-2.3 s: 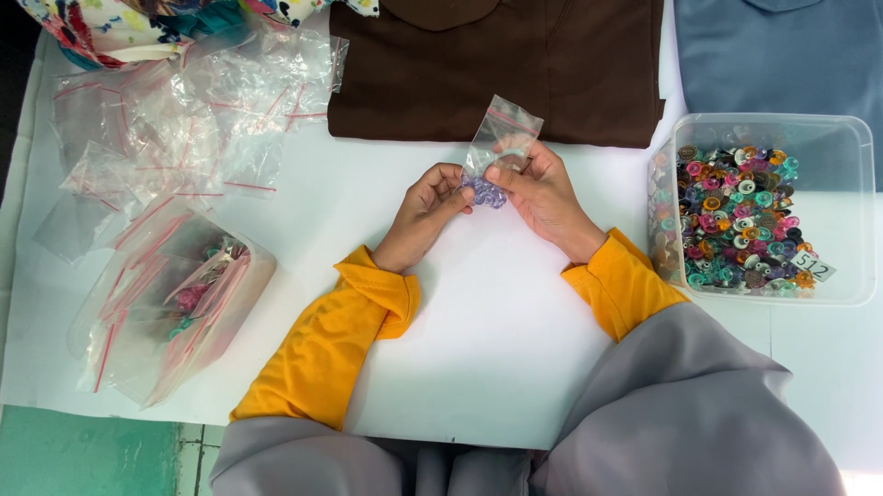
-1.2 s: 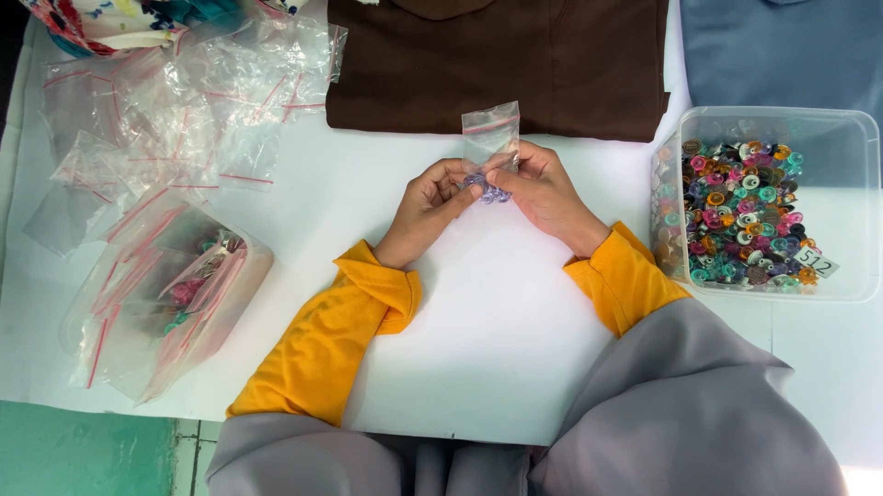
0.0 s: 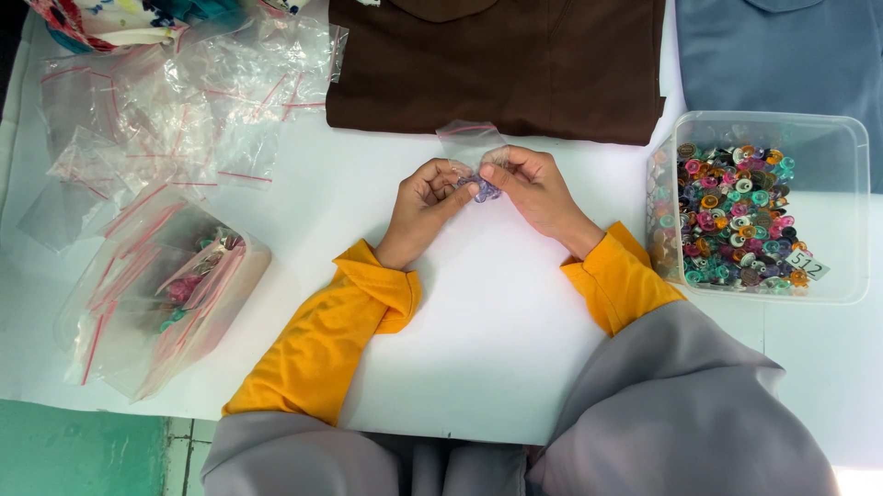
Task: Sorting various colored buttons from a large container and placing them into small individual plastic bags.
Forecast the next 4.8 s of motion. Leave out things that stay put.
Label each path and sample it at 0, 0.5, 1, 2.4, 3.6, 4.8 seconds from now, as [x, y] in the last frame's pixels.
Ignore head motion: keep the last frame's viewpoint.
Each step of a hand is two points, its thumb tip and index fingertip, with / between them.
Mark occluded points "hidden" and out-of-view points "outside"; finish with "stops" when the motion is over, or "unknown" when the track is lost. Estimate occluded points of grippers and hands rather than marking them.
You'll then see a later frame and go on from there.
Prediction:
small zip bag of purple buttons: [473, 161] [472, 155] [460, 164] [460, 156] [464, 145] [459, 157]
left hand: [476, 185]/[469, 174] [473, 185]/[471, 176] [462, 179]/[470, 179] [461, 173]/[462, 175] [466, 185]/[458, 157] [475, 201]/[464, 160]
right hand: [477, 169]/[475, 172] [473, 193]/[475, 174] [468, 195]/[470, 166] [462, 196]/[466, 183] [479, 169]/[480, 158] [474, 190]/[481, 156]

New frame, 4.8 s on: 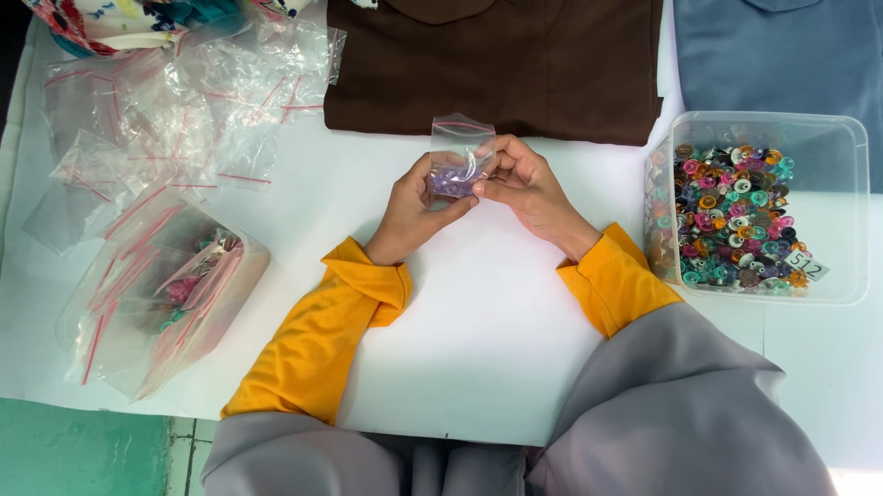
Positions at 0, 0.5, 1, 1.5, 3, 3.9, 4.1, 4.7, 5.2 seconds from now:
small zip bag of purple buttons: [459, 157] [467, 155] [459, 159] [478, 148] [471, 146] [474, 158] [474, 160] [479, 142] [471, 151]
left hand: [476, 201]/[465, 160] [470, 207]/[456, 176] [474, 203]/[456, 169] [479, 205]/[467, 181] [455, 180]/[451, 185] [461, 185]/[456, 166] [459, 187]/[450, 160] [457, 174]/[454, 160] [471, 196]/[466, 162]
right hand: [474, 190]/[481, 156] [471, 192]/[477, 165] [472, 190]/[476, 166] [484, 178]/[485, 161] [459, 201]/[468, 194] [465, 197]/[469, 175] [463, 192]/[467, 177] [478, 178]/[479, 168] [483, 164]/[478, 157]

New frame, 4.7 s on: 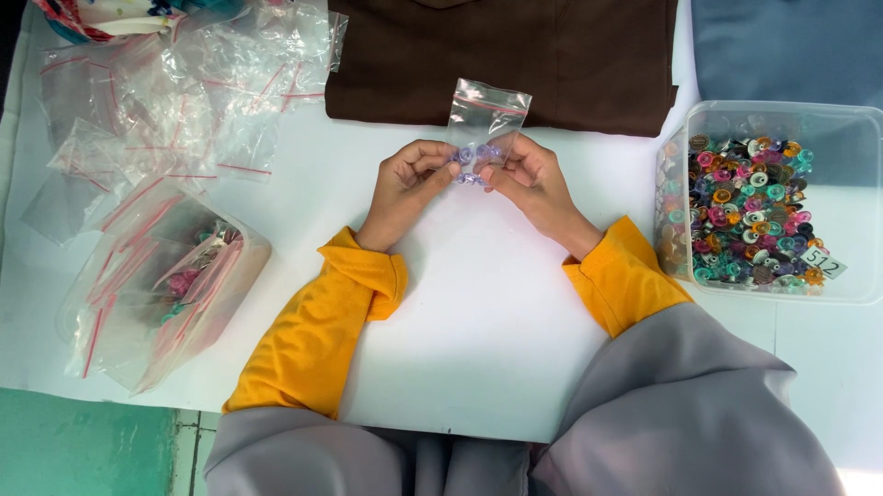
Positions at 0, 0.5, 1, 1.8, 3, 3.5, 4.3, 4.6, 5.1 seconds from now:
small zip bag of purple buttons: [483, 134] [475, 143] [485, 144] [493, 151] [467, 139] [460, 145] [470, 148] [469, 146] [470, 155]
left hand: [460, 166]/[457, 152] [475, 189]/[470, 154] [471, 179]/[472, 163] [468, 180]/[467, 173] [470, 174]/[462, 156] [472, 183]/[470, 164] [477, 188]/[467, 172] [474, 176]/[470, 166] [463, 172]/[454, 173]
right hand: [482, 171]/[483, 160] [487, 156]/[482, 149] [481, 165]/[483, 153] [481, 175]/[480, 157] [478, 175]/[481, 148] [470, 186]/[473, 155] [478, 170]/[477, 173] [481, 162]/[481, 165] [484, 162]/[486, 162]

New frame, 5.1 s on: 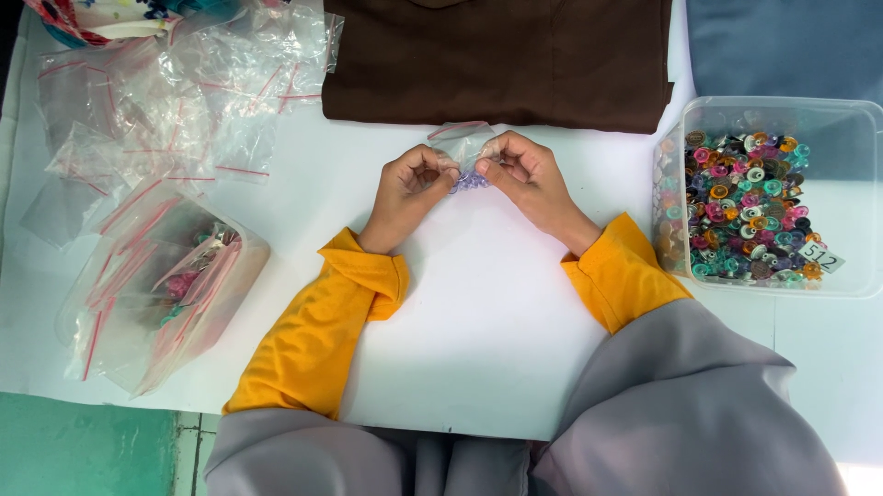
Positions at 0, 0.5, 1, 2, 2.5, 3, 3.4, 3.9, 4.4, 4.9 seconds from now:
small zip bag of purple buttons: [465, 156] [460, 154] [462, 154] [471, 172] [471, 194] [476, 192] [471, 190] [472, 205] [467, 205] [446, 208]
left hand: [458, 173]/[449, 174] [456, 175]/[446, 168] [470, 184]/[460, 183] [454, 169]/[456, 157] [449, 168]/[446, 168] [450, 165]/[446, 167] [448, 162]/[443, 166] [463, 174]/[458, 173] [462, 174]/[460, 167] [430, 218]/[417, 184]
right hand: [479, 163]/[481, 162] [476, 165]/[476, 163] [477, 167]/[487, 151] [483, 157]/[475, 152] [478, 162]/[480, 160] [483, 159]/[483, 160] [487, 152]/[487, 164] [473, 174]/[477, 167] [471, 171]/[472, 167] [455, 219]/[445, 161]

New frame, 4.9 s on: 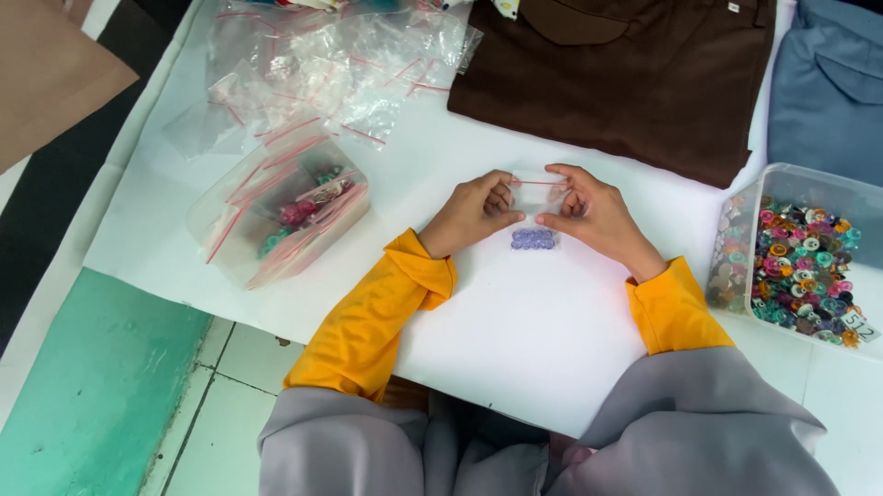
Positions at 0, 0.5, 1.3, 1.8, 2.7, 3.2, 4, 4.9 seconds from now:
small zip bag of purple buttons: [535, 211] [461, 206] [282, 153] [297, 178] [294, 233] [294, 229] [292, 238] [296, 225]
left hand: [519, 216]/[514, 185] [427, 236]/[421, 229] [294, 265]/[290, 245] [252, 263]/[218, 230] [255, 219]/[244, 208] [238, 221]/[227, 217] [215, 258]/[203, 209] [383, 263]/[371, 238]
right hand: [542, 221]/[547, 171] [455, 230]/[446, 218] [260, 159]/[247, 150] [278, 180]/[266, 173] [225, 257]/[264, 243] [242, 236]/[281, 240] [260, 236]/[253, 240] [373, 223]/[362, 213]

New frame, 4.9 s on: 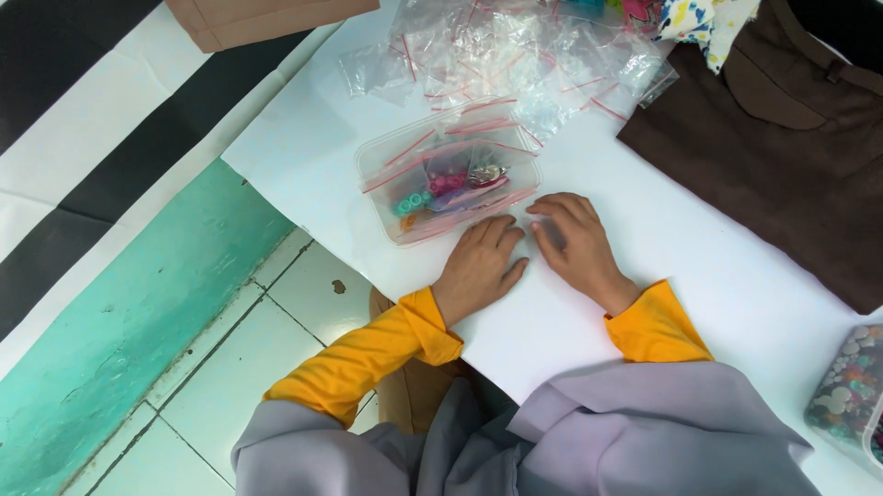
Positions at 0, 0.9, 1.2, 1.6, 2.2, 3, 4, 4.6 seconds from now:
left hand: [523, 261]/[520, 233] [698, 309]/[709, 294] [779, 364]/[811, 345] outside [867, 420]/outside outside outside outside
right hand: [536, 221]/[530, 208] [730, 308]/[740, 291] [815, 384]/[830, 364] outside outside outside outside outside

